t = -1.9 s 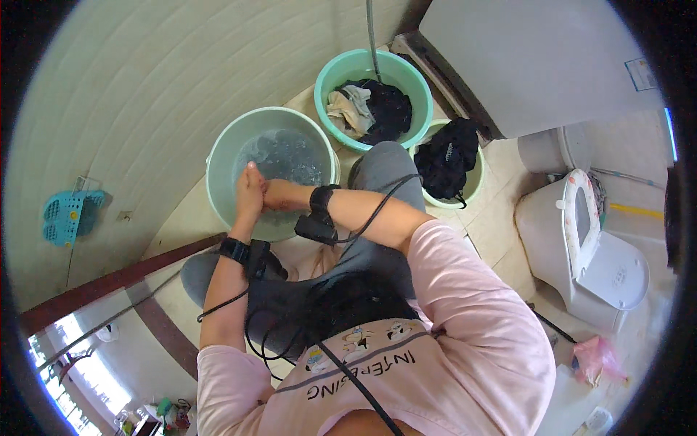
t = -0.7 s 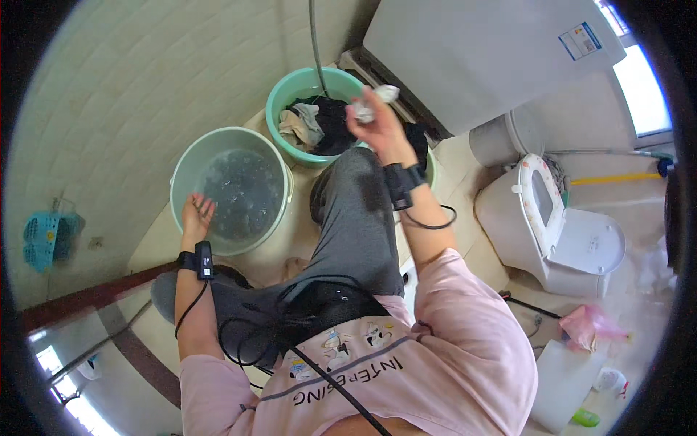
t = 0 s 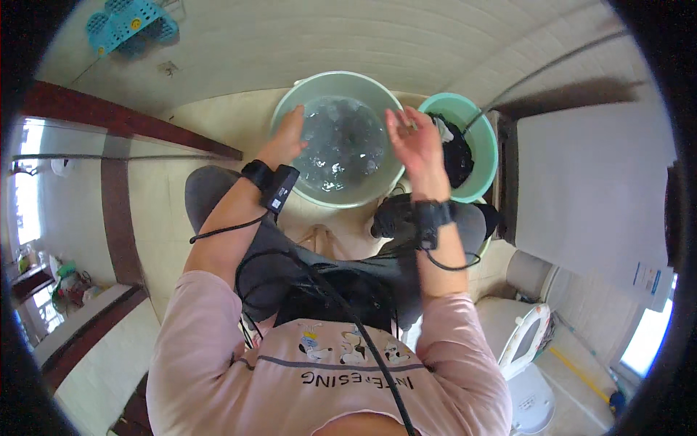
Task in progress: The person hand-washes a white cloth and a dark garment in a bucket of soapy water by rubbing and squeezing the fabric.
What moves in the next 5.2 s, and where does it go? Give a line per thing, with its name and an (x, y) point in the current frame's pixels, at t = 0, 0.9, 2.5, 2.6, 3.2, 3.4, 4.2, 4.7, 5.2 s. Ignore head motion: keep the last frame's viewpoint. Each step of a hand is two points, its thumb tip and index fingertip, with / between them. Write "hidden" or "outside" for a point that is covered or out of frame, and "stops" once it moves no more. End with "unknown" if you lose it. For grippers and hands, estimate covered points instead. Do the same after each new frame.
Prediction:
dark gray garment: hidden (335, 164) (343, 141) (342, 142) (350, 107) (357, 113) (346, 139) (353, 125) (366, 134)
left hand: (306, 104)/(304, 110) (317, 111)/(321, 116) (337, 137)/(344, 124) (337, 137)/(344, 125) (290, 100)/(283, 101) (293, 99)/(284, 101) (346, 127)/(340, 118) (315, 98)/(309, 96) (324, 122)/(317, 119)
right hand: (414, 114)/(408, 111) (332, 162)/(338, 162) (358, 140)/(358, 125) (360, 142)/(359, 127) (452, 99)/(447, 95) (464, 105)/(459, 101) (351, 161)/(346, 130) (399, 110)/(393, 116) (419, 111)/(405, 102)

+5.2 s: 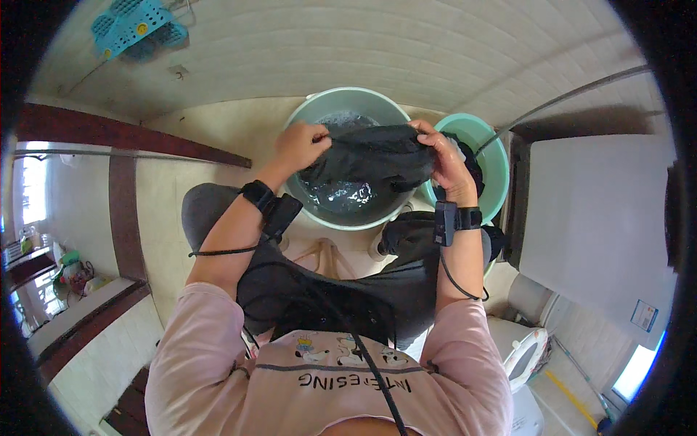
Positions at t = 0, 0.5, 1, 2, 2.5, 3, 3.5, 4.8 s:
dark gray garment: (370, 156) (347, 152) (344, 166) (332, 165) (329, 162) (350, 164) (347, 177) (333, 164)
left hand: (328, 141)/(322, 137) (307, 116)/(302, 115) (315, 145)/(315, 142) (324, 168)/(315, 157) (320, 142)/(319, 148) (346, 153)/(339, 162) (321, 183)/(323, 177) (326, 180)/(323, 164)
right hand: (425, 136)/(412, 126) (394, 171)/(397, 159) (371, 155)/(380, 152) (347, 179)/(354, 158) (333, 153)/(332, 150) (351, 143)/(357, 147) (363, 170)/(364, 166) (344, 182)/(337, 167)

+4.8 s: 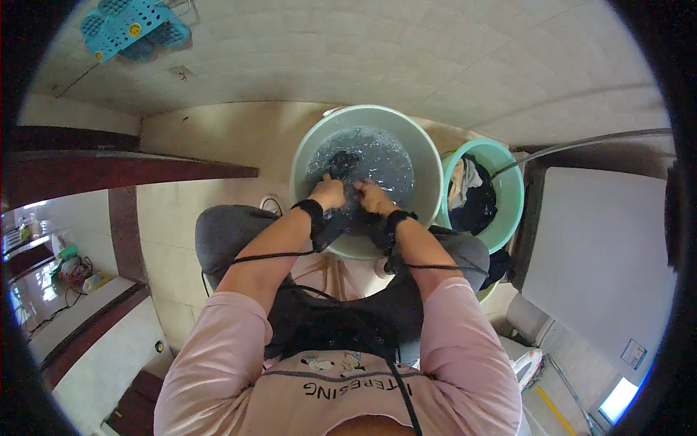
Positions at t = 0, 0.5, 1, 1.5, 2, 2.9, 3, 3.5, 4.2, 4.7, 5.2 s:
dark gray garment: (347, 180) (343, 183) (368, 185) (348, 190) (356, 188) (348, 192) (363, 192) (365, 184) (363, 189) (352, 202) (351, 180)
left hand: (340, 197)/(337, 179) (326, 155)/(326, 157) (362, 176)/(357, 178) (334, 199)/(331, 189) (345, 153)/(349, 157) (334, 197)/(330, 189) (338, 188)/(331, 180) (336, 171)/(326, 155) (358, 167)/(358, 176) (330, 200)/(331, 192) (331, 149)/(335, 151)
right hand: (357, 199)/(352, 183) (338, 165)/(334, 165) (371, 156)/(379, 153) (361, 190)/(360, 182) (350, 170)/(351, 169) (360, 196)/(359, 184) (380, 191)/(384, 175) (377, 181)/(379, 175) (365, 158)/(373, 164) (369, 197)/(369, 182) (348, 158)/(342, 161)

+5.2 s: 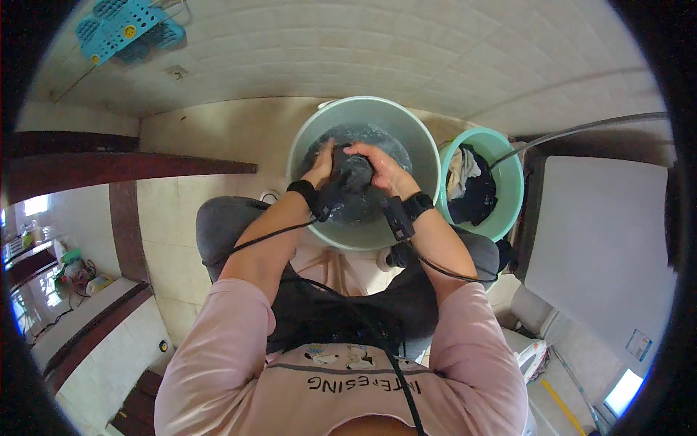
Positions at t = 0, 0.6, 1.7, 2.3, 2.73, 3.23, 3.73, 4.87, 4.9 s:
dark gray garment: (352, 171) (370, 184) (361, 171) (370, 169) (362, 186) (364, 181) (364, 175) (397, 202) (400, 209)
left hand: (332, 142)/(336, 144) (366, 164)/(357, 162) (358, 143)/(365, 151) (352, 148)/(347, 139) (334, 168)/(334, 159) (343, 159)/(340, 151) (359, 149)/(361, 159) (364, 101)/(334, 99) (373, 93)/(342, 90)
right hand: (348, 149)/(343, 152) (379, 152)/(382, 157) (355, 146)/(355, 150) (393, 163)/(403, 155) (384, 179)/(390, 168) (381, 171)/(380, 165) (359, 148)/(364, 151) (489, 186)/(494, 171) (503, 190)/(509, 175)

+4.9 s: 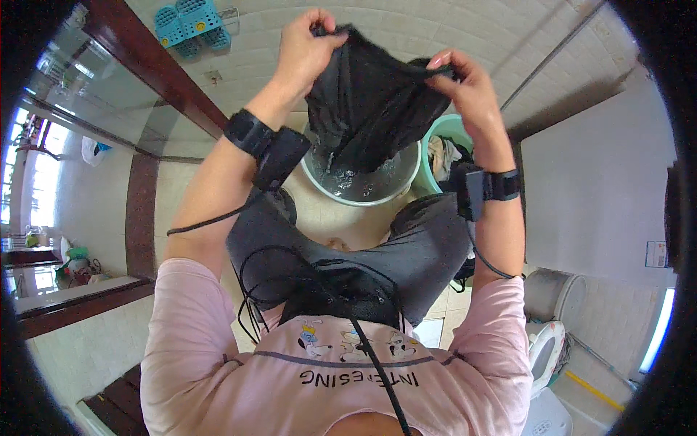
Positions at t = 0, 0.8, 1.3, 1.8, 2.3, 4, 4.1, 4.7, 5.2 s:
dark gray garment: (368, 106) (375, 134) (391, 84) (368, 147) (359, 151) (366, 167) (365, 168) (362, 176) (352, 157)
left hand: (344, 44)/(328, 39) (340, 127)/(347, 95) (370, 164)/(365, 130) (349, 152)/(351, 145) (350, 149)/(346, 138) (348, 148)/(347, 155) (346, 147)/(346, 155) (335, 146)/(335, 151) (341, 134)/(347, 142)
right hand: (430, 83)/(429, 72) (392, 117)/(387, 110) (433, 43)/(418, 35) (394, 157)/(400, 129) (363, 164)/(369, 131) (368, 145)/(378, 158) (370, 146)/(381, 159) (373, 173)/(386, 159) (346, 137)/(343, 139)

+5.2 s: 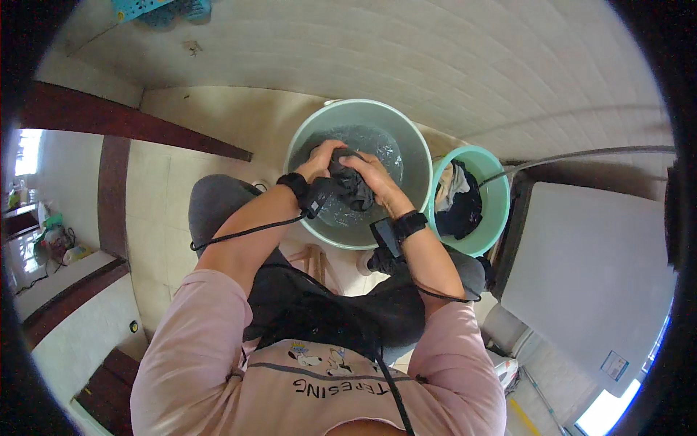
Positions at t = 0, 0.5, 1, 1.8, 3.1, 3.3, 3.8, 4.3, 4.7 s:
dark gray garment: (347, 178) (361, 185) (345, 186) (335, 173) (345, 174) (347, 182) (355, 186) (355, 192) (343, 178)
left hand: (339, 141)/(344, 149) (351, 164)/(342, 166) (333, 146)/(331, 148) (326, 149)/(329, 145) (326, 140)/(327, 146) (333, 143)/(334, 148) (343, 167)/(340, 176) (330, 142)/(330, 143) (331, 138)/(332, 145)
right hand: (346, 164)/(340, 158) (368, 156)/(375, 166) (341, 193)/(344, 181) (329, 159)/(326, 156) (354, 166)/(343, 155) (346, 159)/(340, 160) (364, 161)/(370, 168) (361, 183)/(366, 172) (345, 166)/(338, 155)

